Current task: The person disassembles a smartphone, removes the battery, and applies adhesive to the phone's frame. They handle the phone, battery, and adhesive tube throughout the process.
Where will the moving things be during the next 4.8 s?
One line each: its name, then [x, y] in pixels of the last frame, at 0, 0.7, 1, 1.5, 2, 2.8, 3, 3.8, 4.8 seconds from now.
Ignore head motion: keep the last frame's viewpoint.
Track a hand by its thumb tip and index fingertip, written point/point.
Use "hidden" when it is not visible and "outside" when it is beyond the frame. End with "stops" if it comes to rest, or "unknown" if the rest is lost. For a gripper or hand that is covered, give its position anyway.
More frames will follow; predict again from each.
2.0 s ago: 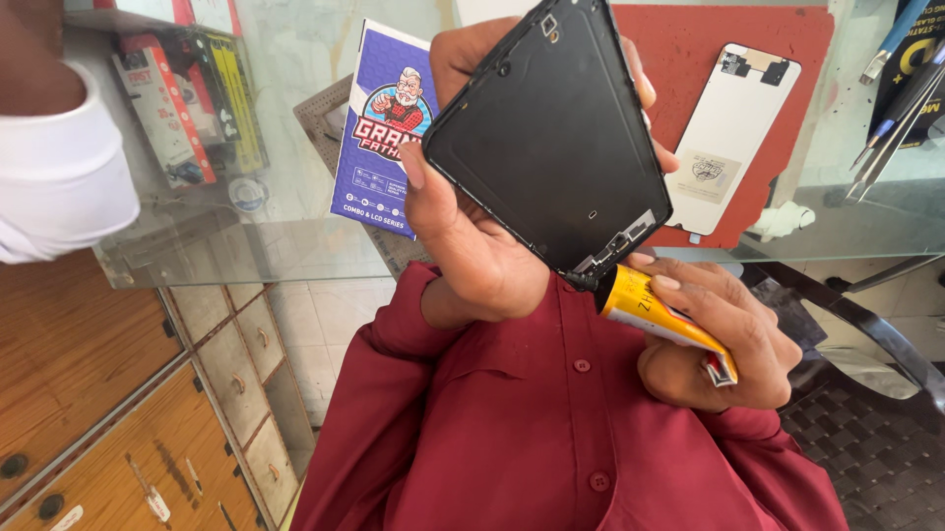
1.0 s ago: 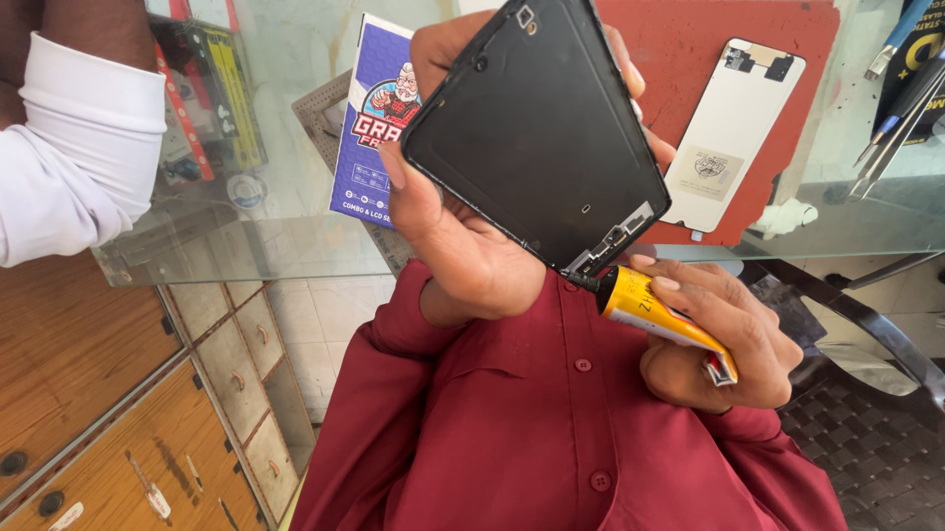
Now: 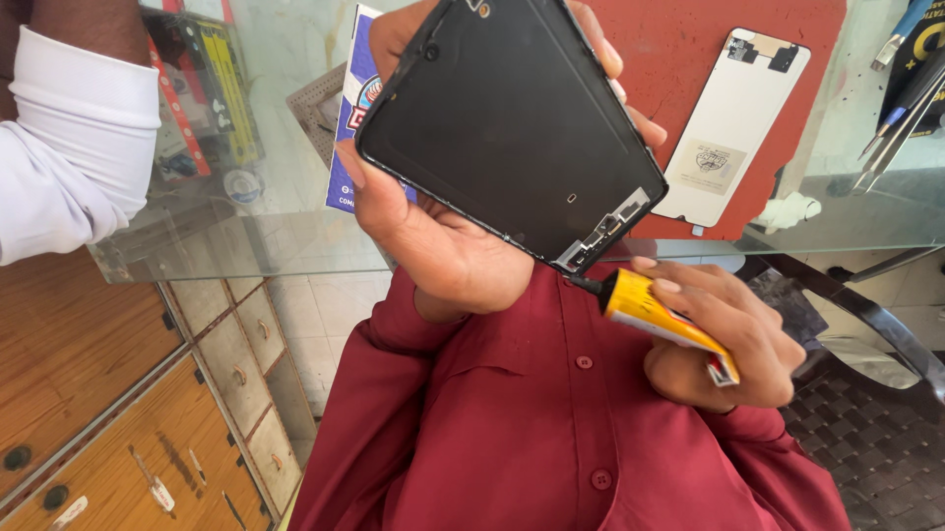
black phone frame: [512, 128] [506, 133] [503, 133] [496, 137] [486, 140] [534, 159] [542, 167] [601, 195] [615, 114]
yellow and silver adhesive tube: [663, 316] [662, 316] [660, 317] [663, 314] [664, 317] [685, 29] [708, 4] stops
left hand: [330, 162]/[531, 41] [316, 167]/[521, 31] [306, 167]/[501, 18] [315, 174]/[459, 37] [299, 172]/[455, 60] [408, 63]/[567, 74] [439, 68]/[580, 78] [418, 64]/[541, 41] [366, 318]/[447, 304]
right hand: [683, 290]/[684, 276] [687, 287]/[681, 276] [681, 290]/[678, 277] [687, 284]/[682, 275] [685, 287]/[682, 279] outside [732, 3]/outside [615, 213]/[618, 167] [655, 92]/[669, 71]

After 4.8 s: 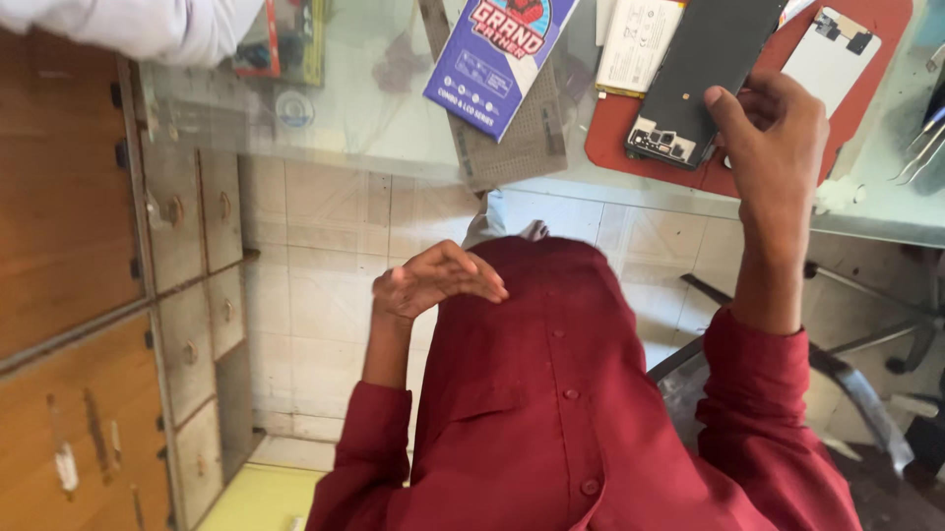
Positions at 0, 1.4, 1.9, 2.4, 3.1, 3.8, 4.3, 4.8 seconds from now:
black phone frame: [706, 66] [695, 78] [695, 78] [695, 78] [695, 78] [682, 97] [690, 97] [687, 103]
left hand: [392, 262]/[476, 265] [539, 139]/[590, 122] [548, 173]/[614, 164] [535, 209]/[625, 196] [512, 214]/[590, 208] [541, 72]/[583, 69] [609, 59]/[689, 75] [614, 79]/[701, 73]
right hand: [712, 90]/[723, 78] [683, 262]/[681, 252] [633, 273]/[632, 256] [523, 349]/[543, 271] [706, 210]/[745, 183] [681, 138]/[752, 97] [695, 151]/[756, 82] [697, 155]/[759, 65]

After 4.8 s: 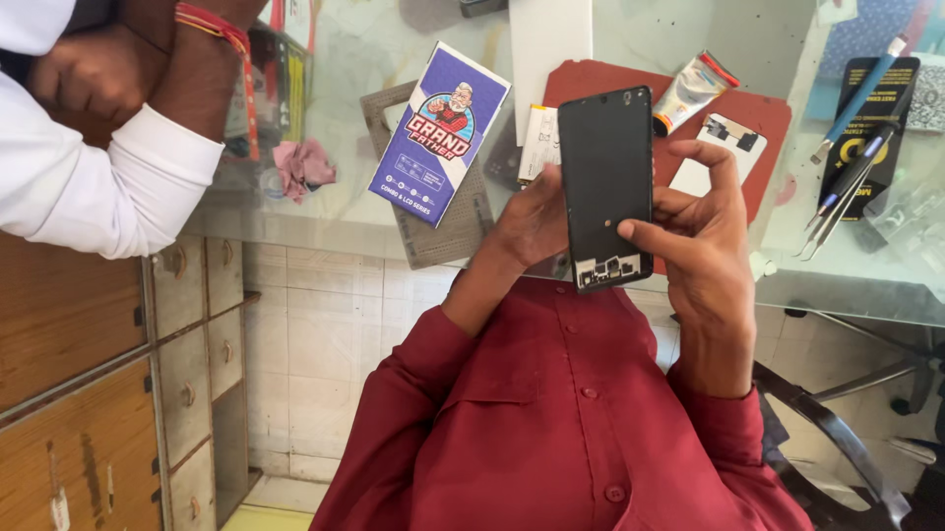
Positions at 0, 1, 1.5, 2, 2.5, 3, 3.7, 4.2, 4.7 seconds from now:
black phone frame: [607, 187] [597, 225] [583, 212] [518, 172] [511, 167] [529, 175] [534, 156] [566, 136] [621, 145]
replacement phone screen: [712, 170] [712, 170] [712, 170] [712, 170] [691, 192] [711, 194] [725, 186] [815, 175] [766, 129]
left hand: [551, 160]/[633, 151] [541, 233]/[623, 166] [525, 217]/[617, 170] [476, 208]/[528, 129] [475, 196]/[497, 127] [490, 195]/[527, 133] [496, 187]/[530, 120] [541, 193]/[567, 93] [605, 165]/[611, 97]
right hand: [627, 228]/[677, 149] [621, 265]/[667, 178] [664, 241]/[702, 175] [710, 220]/[732, 229] [640, 203]/[717, 212] [711, 207]/[727, 186] [732, 194]/[749, 179] [823, 194]/[846, 175] [767, 170]/[749, 158]

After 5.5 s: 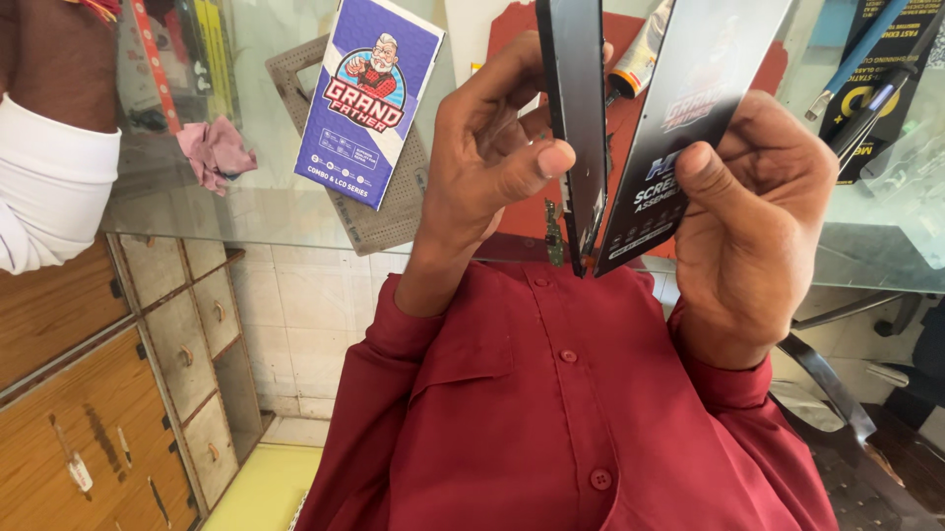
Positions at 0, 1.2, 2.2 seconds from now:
replacement phone screen: [687, 118] [653, 123] [650, 125]
left hand: [564, 161]/[575, 70] [587, 168]/[595, 85] [593, 165]/[599, 86]
right hand: [694, 145]/[691, 130] [656, 141]/[677, 81] [650, 159]/[679, 83]

